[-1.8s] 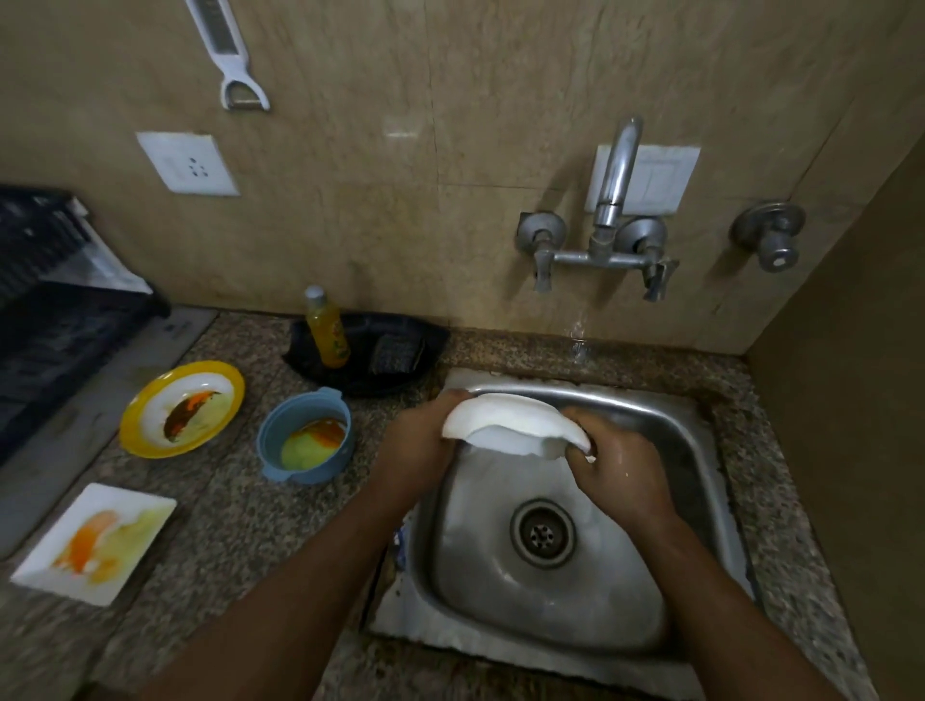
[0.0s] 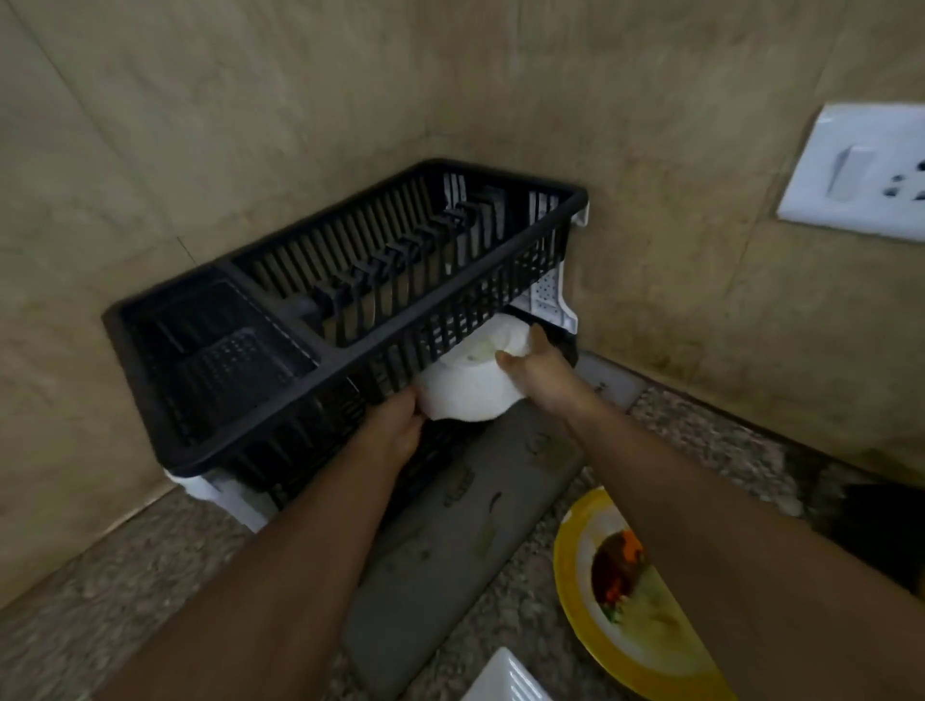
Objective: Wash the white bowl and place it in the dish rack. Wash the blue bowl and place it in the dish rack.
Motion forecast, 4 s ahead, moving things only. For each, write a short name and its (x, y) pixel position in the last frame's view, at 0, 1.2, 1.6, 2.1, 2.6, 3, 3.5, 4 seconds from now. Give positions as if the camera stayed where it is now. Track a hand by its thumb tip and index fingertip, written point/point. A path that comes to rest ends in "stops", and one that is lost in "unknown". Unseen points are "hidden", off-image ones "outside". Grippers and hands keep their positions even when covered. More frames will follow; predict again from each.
white bowl: (471, 374) (473, 356) (470, 360) (470, 360) (470, 360) (470, 360) hidden hidden
left hand: (426, 371)/(422, 362) (453, 358)/(430, 358) (553, 487)/(537, 463) outside outside outside unknown
right hand: (493, 344)/(536, 322) (505, 348)/(512, 354) (610, 449)/(621, 460) outside outside unknown

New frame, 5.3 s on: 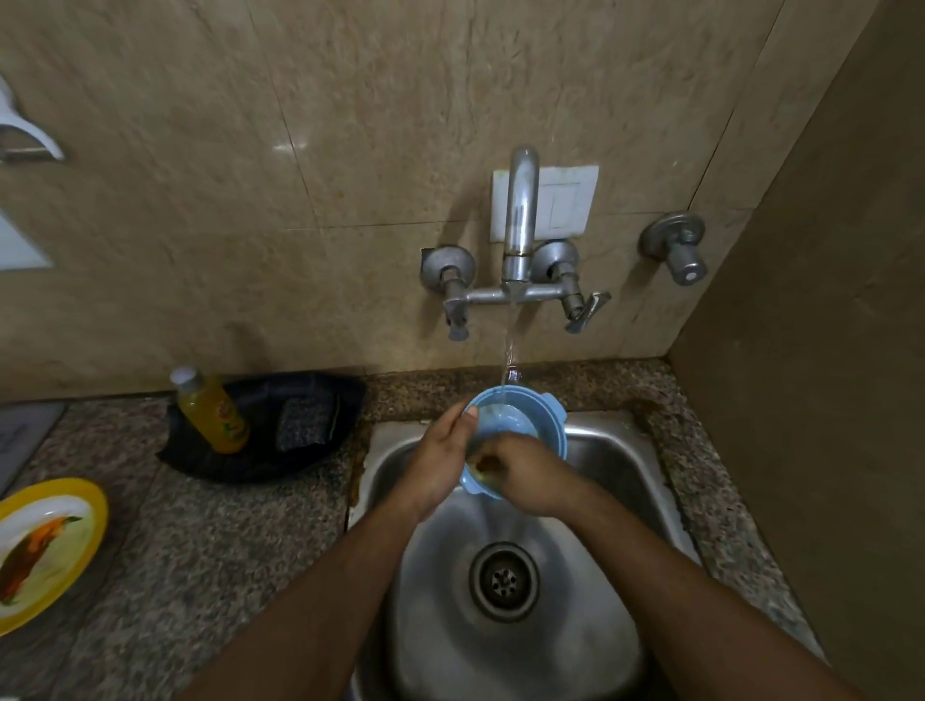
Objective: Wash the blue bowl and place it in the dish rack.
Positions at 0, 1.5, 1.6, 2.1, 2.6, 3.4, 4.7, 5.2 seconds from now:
blue plastic bowl: (515, 435) (473, 438) (474, 446) (476, 458) (503, 430) (523, 420) (488, 429) (497, 429)
left hand: (474, 408)/(489, 401) (468, 452)/(461, 404) (468, 472)/(461, 417) (450, 427)/(452, 422) (471, 401)/(487, 413) (491, 389)/(503, 385) (455, 397)/(467, 394) (487, 388)/(492, 395)
right hand: (481, 470)/(469, 463) (549, 450)/(531, 457) (546, 459)/(528, 464) (528, 474)/(512, 473) (497, 457)/(501, 426) (490, 475)/(479, 440) (498, 495)/(488, 472) (537, 467)/(530, 469)

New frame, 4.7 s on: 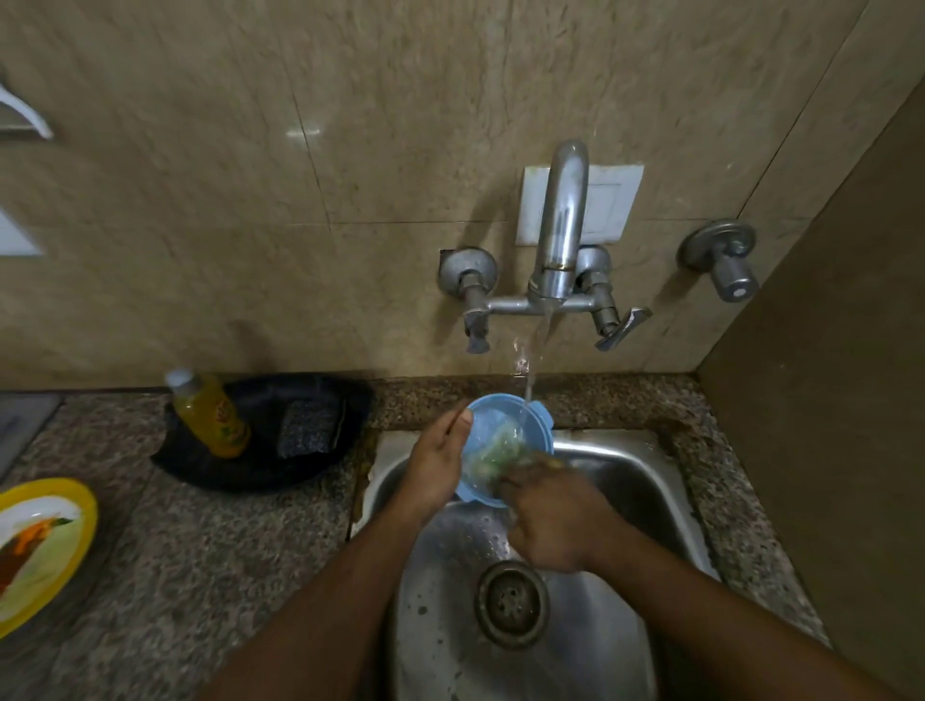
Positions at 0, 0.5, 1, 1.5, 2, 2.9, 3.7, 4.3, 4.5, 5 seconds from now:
blue plastic bowl: (503, 447) (514, 448) (505, 457) (500, 486) (513, 453) (524, 437) (516, 424) (520, 459) (540, 441) (516, 445)
left hand: (470, 413)/(483, 409) (504, 405)/(510, 411) (494, 424)/(485, 401) (502, 518)/(500, 452) (481, 412)/(497, 415) (506, 398)/(507, 393) (485, 396)/(481, 389) (533, 406)/(534, 405) (521, 403)/(523, 400) (486, 406)/(495, 407)
right hand: (512, 522)/(502, 495) (556, 493)/(548, 494) (512, 538)/(486, 504) (547, 519)/(531, 520) (489, 545)/(463, 482) (486, 523)/(470, 465) (504, 495)/(476, 456) (563, 489)/(546, 473) (502, 512)/(488, 464) (527, 515)/(512, 482)

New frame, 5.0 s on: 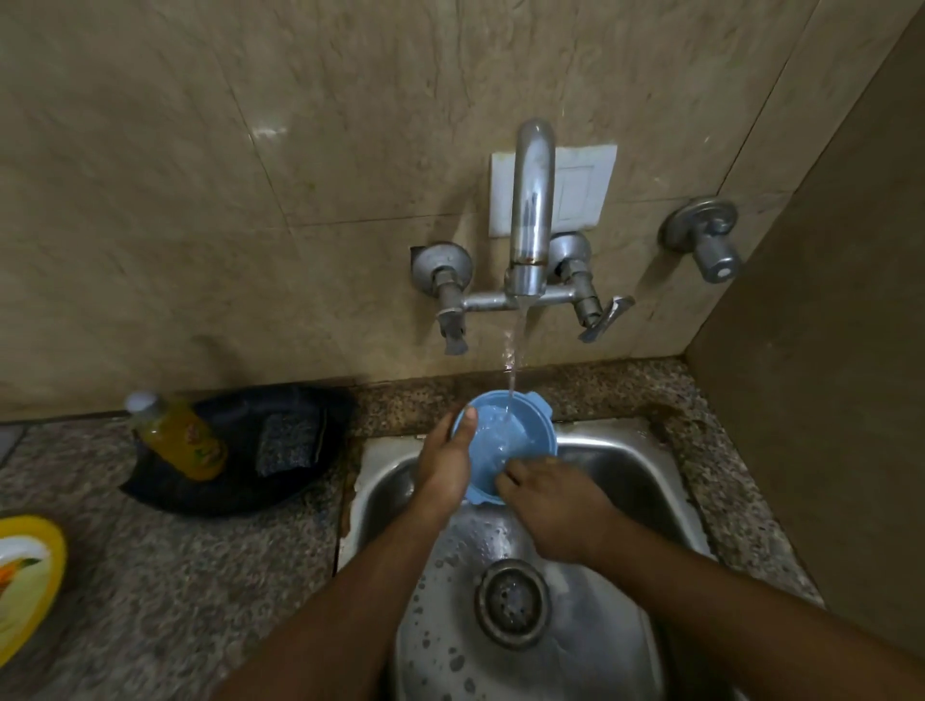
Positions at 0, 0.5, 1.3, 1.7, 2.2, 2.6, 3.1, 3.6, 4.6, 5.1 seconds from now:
blue plastic bowl: (504, 445) (494, 469) (505, 446) (503, 450) (497, 463) (495, 522) (505, 520) (498, 441) (513, 436) (498, 450)
left hand: (471, 407)/(480, 407) (498, 405)/(491, 380) (477, 413)/(482, 408) (470, 418)/(480, 425) (436, 442)/(464, 457) (463, 448)/(479, 466) (471, 446)/(486, 466) (490, 401)/(495, 429) (494, 397)/(516, 400) (486, 396)/(509, 408)
right hand: (520, 517)/(503, 484) (544, 495)/(543, 502) (510, 533)/(489, 493) (524, 513)/(512, 498) (516, 522)/(498, 511) (507, 557)/(500, 532) (545, 483)/(517, 483) (504, 400)/(500, 405) (537, 400)/(501, 417) (514, 389)/(504, 402)

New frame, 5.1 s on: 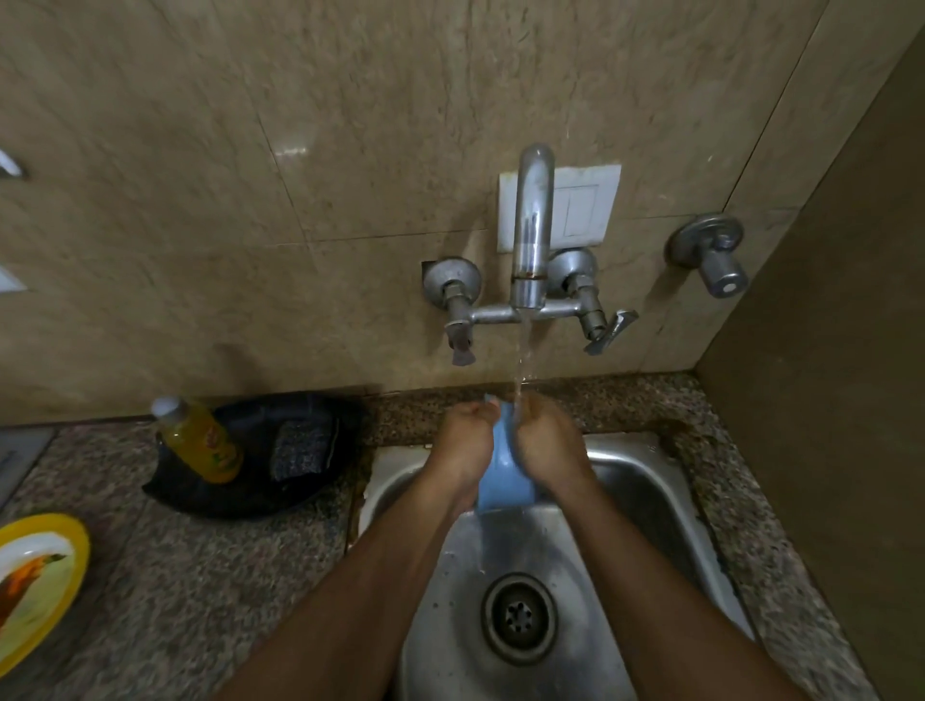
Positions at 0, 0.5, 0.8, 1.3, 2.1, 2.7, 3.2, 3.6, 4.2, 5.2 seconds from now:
blue plastic bowl: (504, 460) (509, 459) (495, 466) (512, 445) (484, 451) (508, 435) (505, 437) (544, 462) (533, 474) (519, 471)
left hand: (493, 406)/(515, 418) (505, 391)/(516, 409) (498, 397)/(507, 414) (496, 407)/(508, 422) (484, 397)/(508, 404) (463, 438)/(483, 426) (492, 427)/(475, 411) (537, 409)/(513, 374) (524, 446)/(508, 400) (498, 410)/(504, 425)
right hand: (521, 400)/(511, 413) (555, 407)/(509, 428) (530, 423)/(487, 434) (546, 431)/(516, 431) (495, 454)/(489, 400) (554, 441)/(543, 436) (532, 437)/(511, 431) (568, 441)/(544, 441) (560, 452)/(534, 453) (557, 430)/(526, 434)

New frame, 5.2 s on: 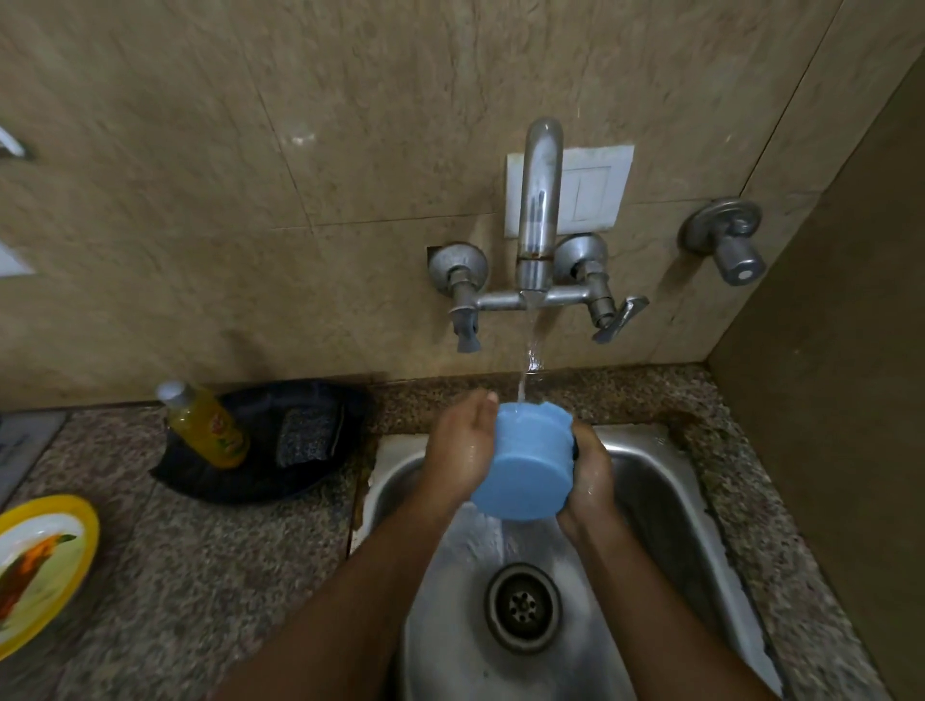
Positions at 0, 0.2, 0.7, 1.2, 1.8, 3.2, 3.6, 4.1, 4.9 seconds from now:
blue plastic bowl: (523, 461) (549, 467) (544, 470) (525, 469) (530, 433) (496, 466) (533, 448) (531, 444) (530, 467)
left hand: (503, 399)/(509, 415) (552, 448)/(539, 397) (526, 455)/(533, 419) (531, 398)/(524, 434) (466, 399)/(497, 407) (478, 427)/(498, 443) (505, 424)/(513, 406) (494, 409)/(510, 416) (483, 422)/(513, 443)
right hand: (563, 421)/(531, 424) (577, 435)/(551, 439) (583, 443)/(544, 442) (569, 409)/(547, 423) (568, 416)/(537, 415) (540, 505)/(526, 500) (501, 514)/(486, 469) (495, 529)/(478, 440) (535, 533)/(534, 521)

